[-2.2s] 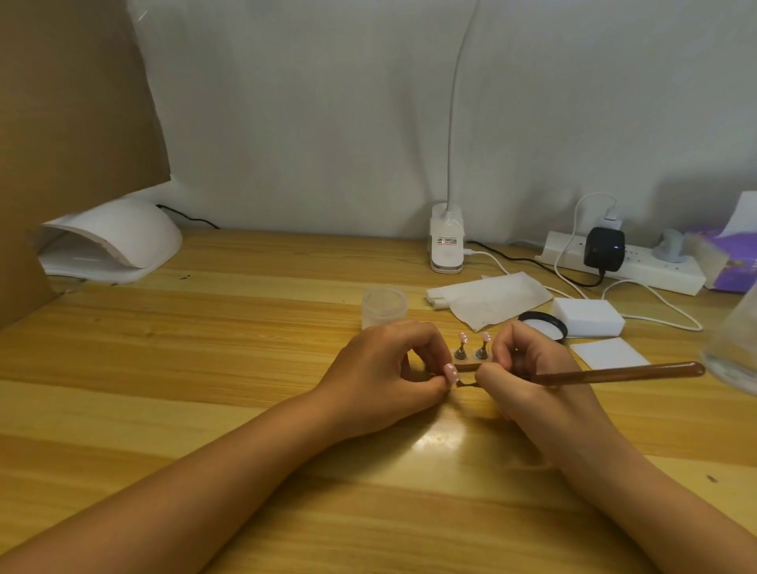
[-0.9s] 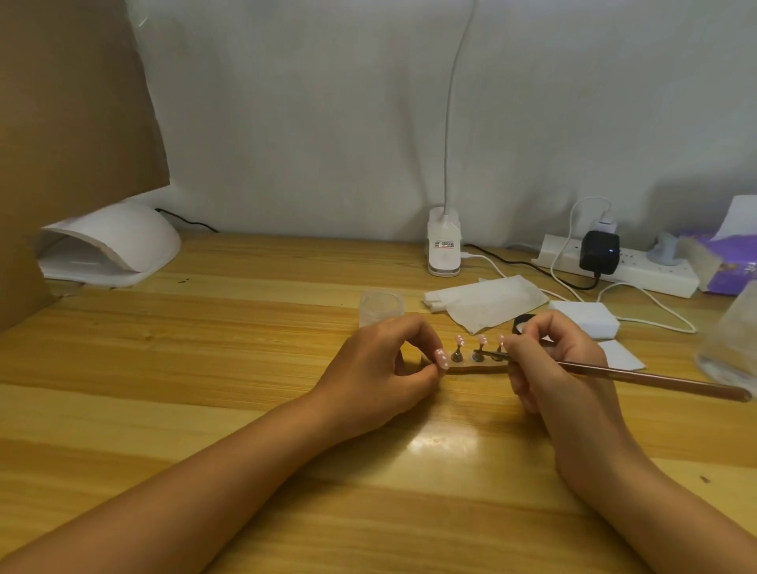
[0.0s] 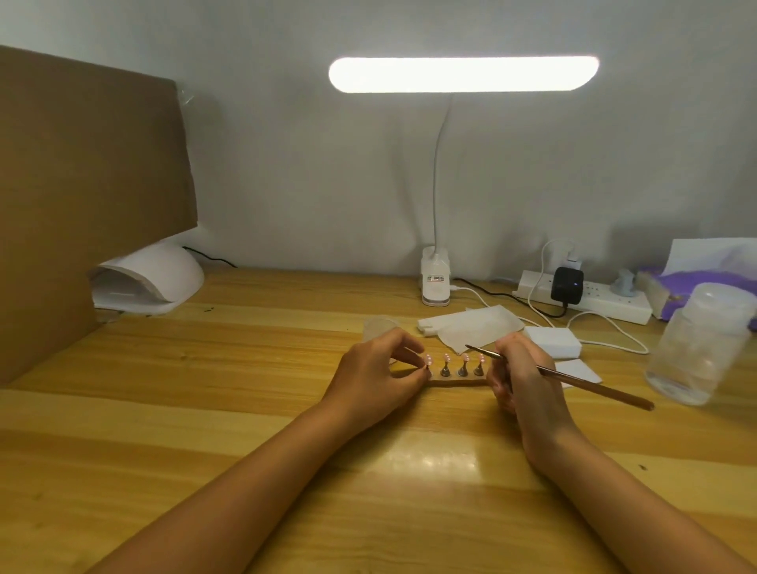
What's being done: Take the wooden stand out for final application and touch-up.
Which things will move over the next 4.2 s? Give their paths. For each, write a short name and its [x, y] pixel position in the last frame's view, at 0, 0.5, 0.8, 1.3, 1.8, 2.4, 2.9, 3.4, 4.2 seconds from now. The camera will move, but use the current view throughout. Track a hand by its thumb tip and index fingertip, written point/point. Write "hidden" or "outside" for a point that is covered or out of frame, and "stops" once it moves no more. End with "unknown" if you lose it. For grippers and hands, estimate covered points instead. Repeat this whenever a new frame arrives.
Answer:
rose-gold nail brush: [559, 375] [542, 378] [487, 388] [477, 408] [461, 397] [500, 374] [534, 373] [527, 377] [536, 372]
small translucent gel jar: [381, 329] [383, 340] [397, 333] [410, 347] [413, 347] [376, 335] [381, 325] stops
wooden nail stand: [457, 380] [457, 380] [457, 380] [457, 380] [457, 380] [457, 380] [457, 380] [434, 376] [435, 375]
pink nail tip on metal holder: [428, 365] [428, 363] [428, 363] [428, 363] [428, 363] [428, 363] [428, 363] [409, 371] hidden
pink nail tip on metal holder: [446, 366] [446, 366] [446, 366] [446, 366] [446, 366] [446, 366] [446, 366] [428, 369] [432, 369]
pink nail tip on metal holder: [464, 366] [464, 366] [464, 366] [464, 366] [464, 366] [464, 366] [464, 366] [445, 367] [442, 364]
left hand: [431, 372]/[427, 352] [404, 355]/[371, 314] [411, 359]/[385, 312] [424, 377]/[401, 324] [428, 375]/[403, 325] [393, 349]/[362, 316] [442, 384]/[429, 329] [433, 378]/[425, 355] [427, 364]/[426, 361]
right hand: [496, 339]/[492, 369] [472, 331]/[475, 344] [454, 358]/[443, 326] [437, 372]/[449, 363] [419, 375]/[429, 368] [461, 330]/[465, 328] [471, 346]/[475, 352] [462, 349]/[457, 351] [471, 348]/[459, 353]

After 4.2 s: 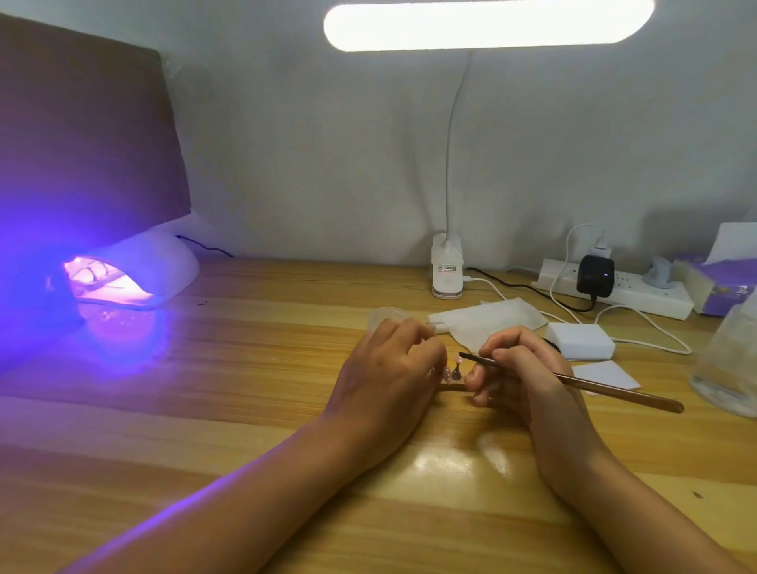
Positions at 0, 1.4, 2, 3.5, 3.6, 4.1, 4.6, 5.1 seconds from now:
rose-gold nail brush: [570, 381] [552, 386] [557, 382] [549, 378] [551, 376] [545, 379] [560, 371] [550, 389]
pink nail tip on metal holder: [445, 373] [447, 387] [449, 386] [445, 388] stops
left hand: [440, 368]/[438, 365] [445, 394]/[449, 390] stops
right hand: [491, 351]/[477, 357] [462, 364]/[476, 376] [466, 362]/[480, 374] [468, 370]/[483, 381] [468, 369]/[484, 379] [460, 364]/[477, 378] [476, 353]/[490, 367] [458, 363]/[468, 375]

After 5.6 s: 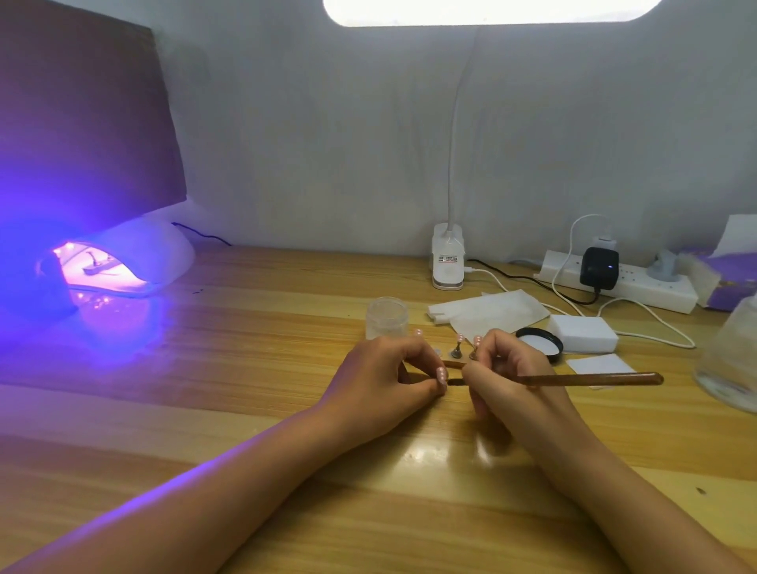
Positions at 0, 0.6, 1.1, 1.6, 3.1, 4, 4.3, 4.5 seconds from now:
rose-gold nail brush: [555, 380] [559, 382] [538, 368] [455, 403] [543, 367] [545, 370] [538, 374] [543, 376]
small translucent gel jar: [387, 318] [387, 318] [385, 323] [388, 324] [350, 320] stops
left hand: [444, 383]/[448, 379] [445, 377]/[436, 374] [402, 344]/[363, 296] [419, 348]/[367, 305] [395, 333]/[377, 303] [441, 382]/[437, 375] stops
right hand: [458, 368]/[471, 376] [471, 328]/[474, 345] [496, 323]/[498, 319] [427, 385]/[419, 354] [480, 324]/[470, 342] [470, 339]/[479, 362] [460, 350]/[474, 366] [462, 359]/[476, 371]

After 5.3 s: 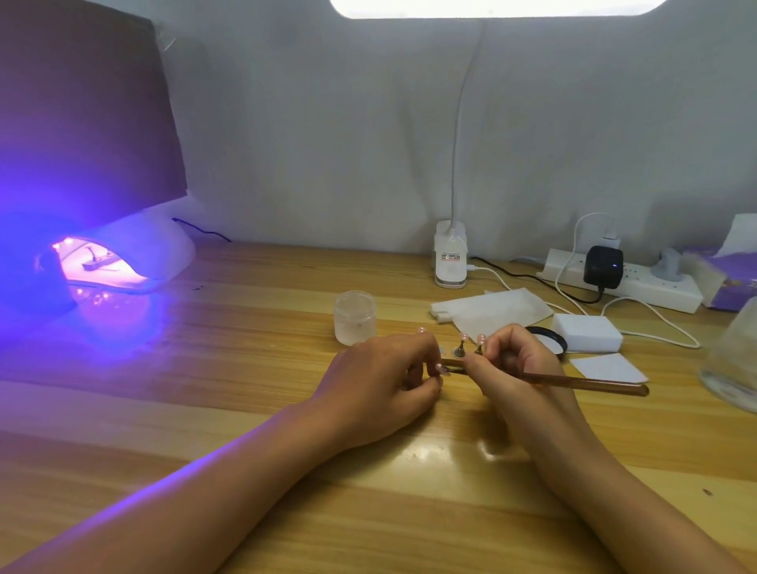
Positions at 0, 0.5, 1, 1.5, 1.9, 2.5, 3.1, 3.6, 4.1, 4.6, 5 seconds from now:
rose-gold nail brush: [545, 380] [548, 379] [544, 378] [551, 371] [553, 373] [505, 386] [494, 399] [509, 387] [500, 389] [493, 394] [492, 388]
pink nail tip on metal holder: [422, 331] [422, 331] [422, 331] [422, 331] [422, 331] [422, 331] [422, 331] [422, 331] [427, 356] [434, 362] [427, 357]
pink nail tip on metal holder: [441, 370] [443, 371] [443, 370] [442, 369] [444, 371] [447, 360] [447, 362] [465, 351] [460, 354] [454, 360] [447, 357]
pink nail tip on metal holder: [460, 346] [460, 346] [460, 346] [460, 346] [460, 346] [460, 346] [460, 346] [460, 346] [466, 352] stops
left hand: [444, 378]/[439, 371] [444, 379]/[437, 370] [444, 379]/[437, 371] [444, 379]/[441, 373] [445, 378]/[443, 374] [441, 370]/[447, 361] [445, 370]/[447, 358] [429, 351]/[420, 316] [433, 366]/[426, 351] stops
right hand: [463, 356]/[477, 360] [463, 360]/[477, 359] [460, 352]/[472, 354] [470, 340]/[481, 346] [472, 354]/[480, 354] [442, 370]/[461, 326] [436, 372]/[455, 324] [457, 363]/[473, 321] [452, 365]/[468, 321] [446, 367]/[460, 325] [452, 370]/[461, 322]

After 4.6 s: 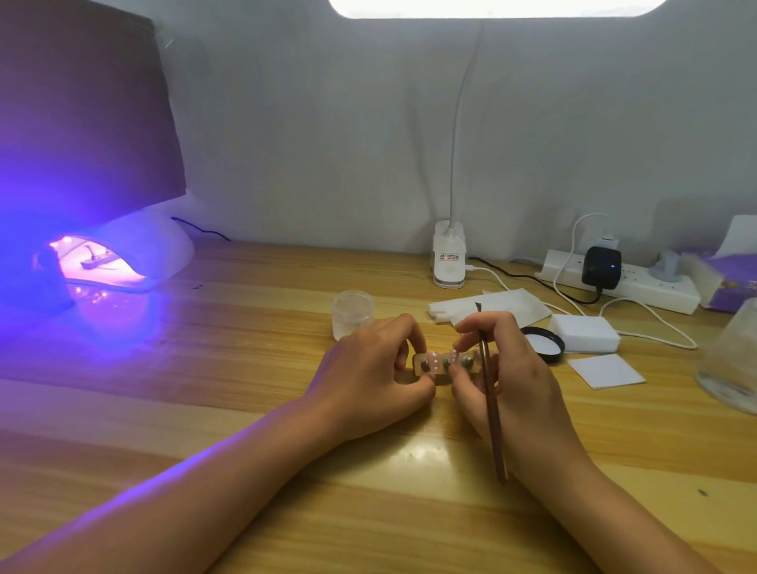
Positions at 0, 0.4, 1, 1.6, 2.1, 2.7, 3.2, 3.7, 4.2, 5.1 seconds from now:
rose-gold nail brush: [490, 394] [489, 388] [496, 389] [484, 397] [484, 391] [545, 380] [494, 364] [487, 360] [489, 360] [556, 352]
small translucent gel jar: [352, 314] [352, 314] [352, 314] [352, 314] [352, 314] [403, 331] [419, 353] [421, 352] [421, 353] [350, 311]
pink nail tip on metal holder: [431, 362] [423, 357] [415, 348] [412, 333] stops
pink nail tip on metal holder: [451, 360] [443, 357] [435, 347] [430, 336] stops
pink nail tip on metal holder: [468, 360] [465, 356] [463, 355] [448, 372] stops
left hand: [438, 373]/[427, 354] [434, 370]/[423, 354] [423, 361]/[413, 348] [413, 343]/[408, 315] [373, 315]/[335, 265] [429, 351]/[385, 298] [447, 375]/[409, 316] [443, 372]/[408, 320] [442, 371]/[412, 319] [367, 318]/[329, 290]
right hand: [443, 367]/[457, 325] [449, 370]/[458, 322] [455, 360]/[468, 324] [443, 373]/[451, 332] [439, 364]/[451, 326] [489, 329]/[475, 299] [442, 356]/[447, 351] [443, 358]/[445, 350] [444, 357]/[443, 344] [473, 334]/[488, 348]

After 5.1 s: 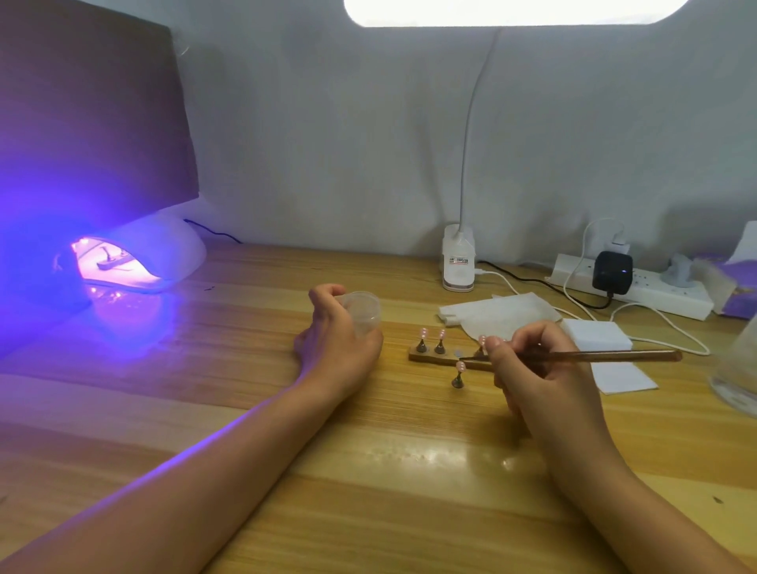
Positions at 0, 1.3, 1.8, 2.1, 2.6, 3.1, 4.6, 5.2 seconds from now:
rose-gold nail brush: [569, 356] [570, 371] [560, 377] [563, 380] [570, 378] [568, 373] stops
left hand: [377, 321]/[340, 293] [454, 382]/[453, 378] [456, 384]/[459, 381] stops
right hand: [485, 338]/[499, 352] [485, 344]/[490, 362] [471, 351]/[483, 364] [472, 366]/[485, 374] [479, 351]/[491, 361] [483, 357]/[496, 363] [482, 359]/[497, 370] [480, 361]/[493, 370]

